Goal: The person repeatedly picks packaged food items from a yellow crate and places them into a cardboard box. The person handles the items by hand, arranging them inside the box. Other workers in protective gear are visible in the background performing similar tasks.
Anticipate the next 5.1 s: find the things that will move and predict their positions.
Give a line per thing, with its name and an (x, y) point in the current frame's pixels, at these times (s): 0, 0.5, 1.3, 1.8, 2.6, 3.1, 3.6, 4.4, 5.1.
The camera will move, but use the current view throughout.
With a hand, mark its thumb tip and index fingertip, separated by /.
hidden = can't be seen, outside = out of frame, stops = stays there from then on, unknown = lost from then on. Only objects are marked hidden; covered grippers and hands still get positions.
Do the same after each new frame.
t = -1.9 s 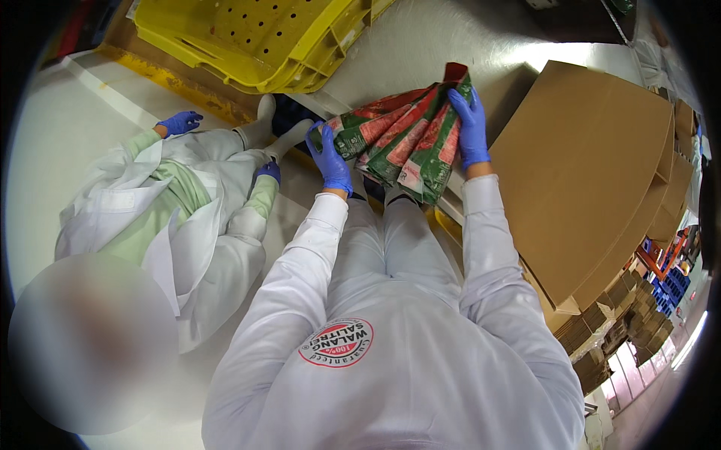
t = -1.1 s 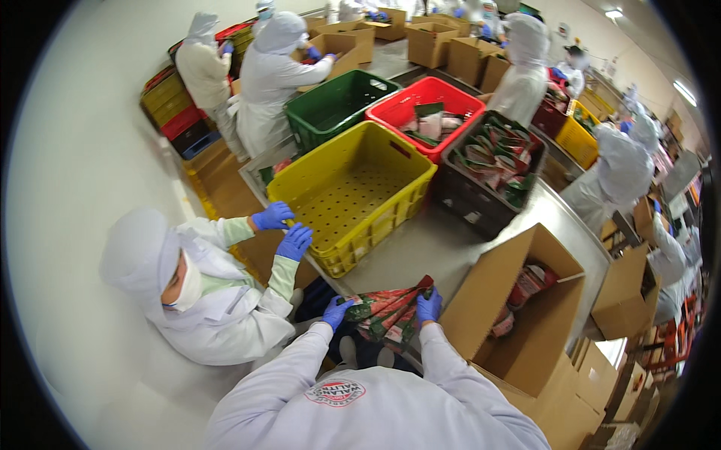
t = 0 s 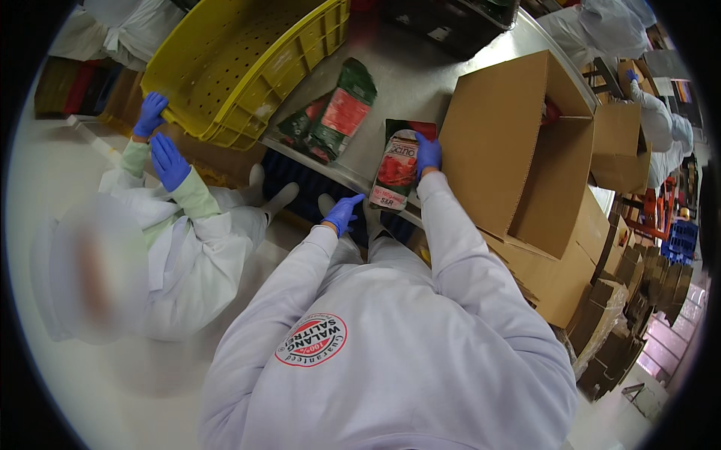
red and green tocino pouch: (399, 163) (393, 179) (597, 216) (515, 209) (525, 202) (526, 204) (536, 185) (537, 175) (539, 184)
red and green tocino pouch: hidden hidden hidden (541, 176) (440, 131) (527, 145) (536, 156) (539, 148) (535, 140)
open cardboard box: (522, 152) (522, 152) (522, 152) (526, 168) (474, 136) (536, 164) stops
cardboard divider sheet: hidden hidden hidden (539, 212) (539, 212) (539, 212) (539, 212) (461, 156) (493, 171)
left hand: (361, 194)/(355, 198) (340, 174)/(345, 174) (586, 141)/(594, 128) (528, 147)/(533, 129) (440, 97)/(435, 92) (543, 128)/(540, 127) (552, 162)/(550, 158) (463, 141)/(460, 135) (492, 154)/(485, 141)
right hand: (419, 134)/(420, 138) (414, 146)/(414, 146) (614, 193)/(609, 183) (532, 191)/(530, 188) (528, 192)/(524, 190) (535, 180)/(532, 181) (545, 178)/(543, 175) (538, 174)/(536, 172) (545, 144)/(552, 128)

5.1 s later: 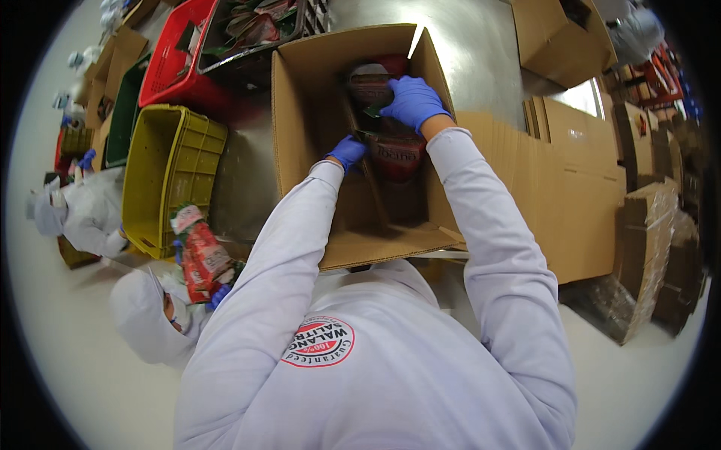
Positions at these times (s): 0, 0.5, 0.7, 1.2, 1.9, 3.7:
red and green tocino pouch: (395, 153) (395, 153) (395, 153) (413, 159) (401, 145) (246, 251)
red and green tocino pouch: (381, 110) (385, 126) (392, 122) (390, 112) stops
cardboard divider sheet: (366, 169) (363, 162) (368, 162) (356, 168) (359, 160) (218, 231)
left hand: (369, 149)/(366, 137) (381, 136)/(377, 113) (385, 139)/(378, 120) (379, 135)/(365, 115) (371, 131)/(355, 108) unknown
right hand: (385, 108)/(390, 83) (373, 120)/(367, 116) (373, 99)/(371, 93) (402, 207)/(407, 204) (384, 190)/(392, 183) unknown

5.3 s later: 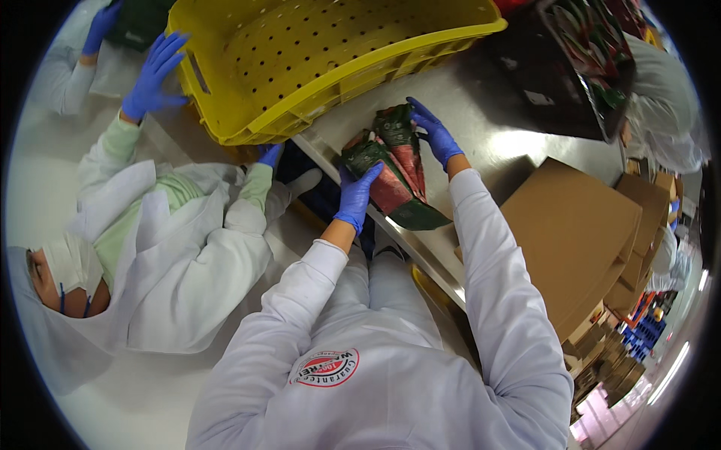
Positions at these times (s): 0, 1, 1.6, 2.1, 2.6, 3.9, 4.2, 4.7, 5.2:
red and green tocino pouch: (390, 188) (362, 239) (370, 215) (367, 230) (340, 229) (355, 205) (357, 207) (316, 162) (330, 165)
red and green tocino pouch: (402, 146) (348, 179) (358, 183) (353, 196) (304, 186) (349, 173) (351, 175) (332, 138) (337, 134)
left hand: (380, 168)/(357, 156) (328, 228)/(335, 206) (325, 195)/(337, 181) (321, 195)/(335, 179) (280, 198)/(294, 171) (308, 183)/(327, 169) (306, 183)/(322, 166) (313, 172)/(298, 151) (316, 151)/(318, 141)
right hand: (417, 115)/(413, 102) (344, 187)/(357, 125) (336, 162)/(346, 130) (325, 160)/(338, 125) (301, 166)/(319, 104) (315, 138)/(336, 117) (331, 159)/(342, 132) (386, 159)/(382, 137) (356, 169)/(360, 118)

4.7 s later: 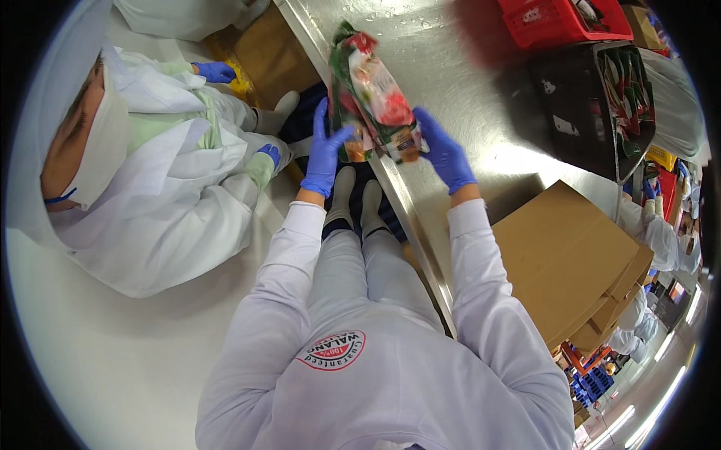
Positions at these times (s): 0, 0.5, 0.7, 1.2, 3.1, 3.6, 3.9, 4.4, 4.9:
red and green tocino pouch: (349, 115) (357, 125) (337, 156) (349, 176) (334, 183) (334, 188) (339, 180) (317, 205) (452, 161)
red and green tocino pouch: (380, 92) (383, 94) (359, 114) (355, 131) hidden hidden hidden (427, 96) (444, 180)
left hand: (348, 121)/(333, 100) (350, 105)/(351, 98) (323, 135)/(334, 132) (341, 183)/(338, 174) (310, 184)/(305, 179) (311, 188)/(308, 186) (323, 185)/(322, 184) (306, 216)/(307, 219) (474, 196)/(464, 187)
right hand: (424, 131)/(419, 111) (387, 134)/(401, 87) (368, 160)/(386, 106) (380, 182)/(381, 125) unknown

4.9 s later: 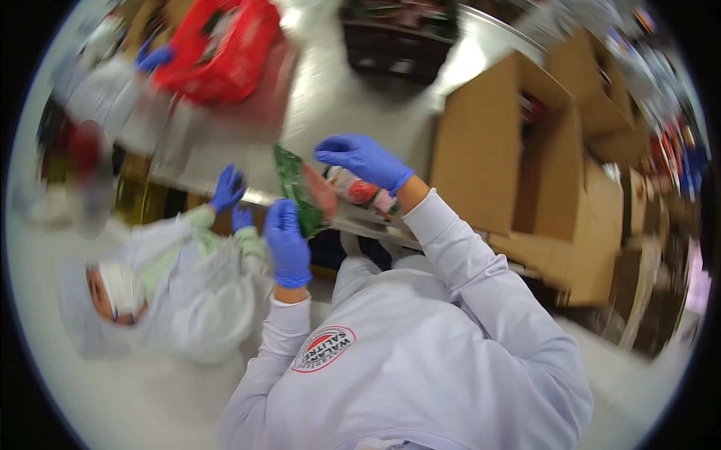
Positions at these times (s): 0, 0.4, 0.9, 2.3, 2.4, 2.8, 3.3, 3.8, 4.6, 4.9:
red and green tocino pouch: (306, 191) (415, 85) (534, 126) (512, 187) stops
red and green tocino pouch: (360, 190) (360, 190) (360, 190) (361, 185) (353, 184) (359, 181) (362, 182) (387, 178) (413, 200) (421, 201)
open cardboard box: (513, 152) (513, 152) (498, 158) (511, 149) (511, 149) (511, 149) (511, 149) (511, 149) (518, 153) (519, 155)
left hand: (289, 205)/(294, 204) (402, 33)/(415, 23) (594, 115)/(595, 96) (313, 179)/(315, 177) (327, 188)/(328, 184) (327, 185)/(324, 185) (325, 179)/(322, 182) (370, 151)/(366, 149) (396, 212)/(392, 208) (415, 207)/(413, 202)
right hand: (325, 161)/(322, 155) (568, 215)/(580, 200) (526, 244)/(532, 241) (441, 218)/(444, 190) (388, 212)/(388, 192) (435, 229)/(438, 214) (462, 244)/(465, 232) (539, 237)/(538, 223) (556, 203)/(573, 185) (557, 203)/(575, 186)

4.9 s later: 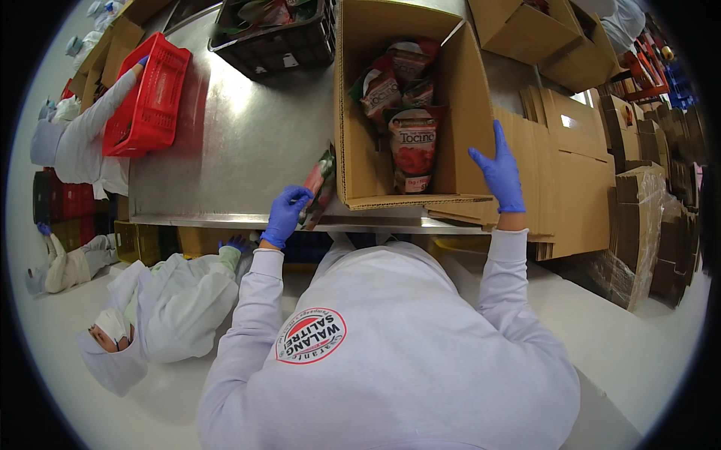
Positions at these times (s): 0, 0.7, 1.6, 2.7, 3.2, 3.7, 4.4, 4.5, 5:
red and green tocino pouch: (413, 146) (413, 146) (440, 139) (422, 150) stops
red and green tocino pouch: (319, 189) (278, 167) stops
red and green tocino pouch: (379, 90) (379, 90) (397, 103) (416, 110) (420, 114) (432, 117) (375, 102) stops
open cardboard box: (413, 108) (399, 110) (410, 108) (410, 108) (410, 108) (410, 108) (386, 108) (386, 108) (396, 113)
cardboard divider sheet: (364, 153) (364, 153) (364, 153) (364, 153) (362, 150) (372, 130) (355, 128) (355, 128) (378, 123)
left hand: (307, 198)/(307, 193) (324, 151)/(345, 128) (391, 77)/(386, 75) (385, 78)/(368, 63) (357, 102)/(350, 106) (353, 48)/(332, 8) (311, 105)/(308, 92) (311, 105)/(309, 93) (320, 102)/(318, 92)
right hand: (474, 149)/(497, 122) (420, 90)/(417, 90) (405, 137)/(405, 138) (413, 98)/(410, 98) (411, 103)/(411, 102) (407, 105)/(415, 93) (356, 146)/(331, 130) (355, 147)/(330, 130) (387, 129)/(384, 122)

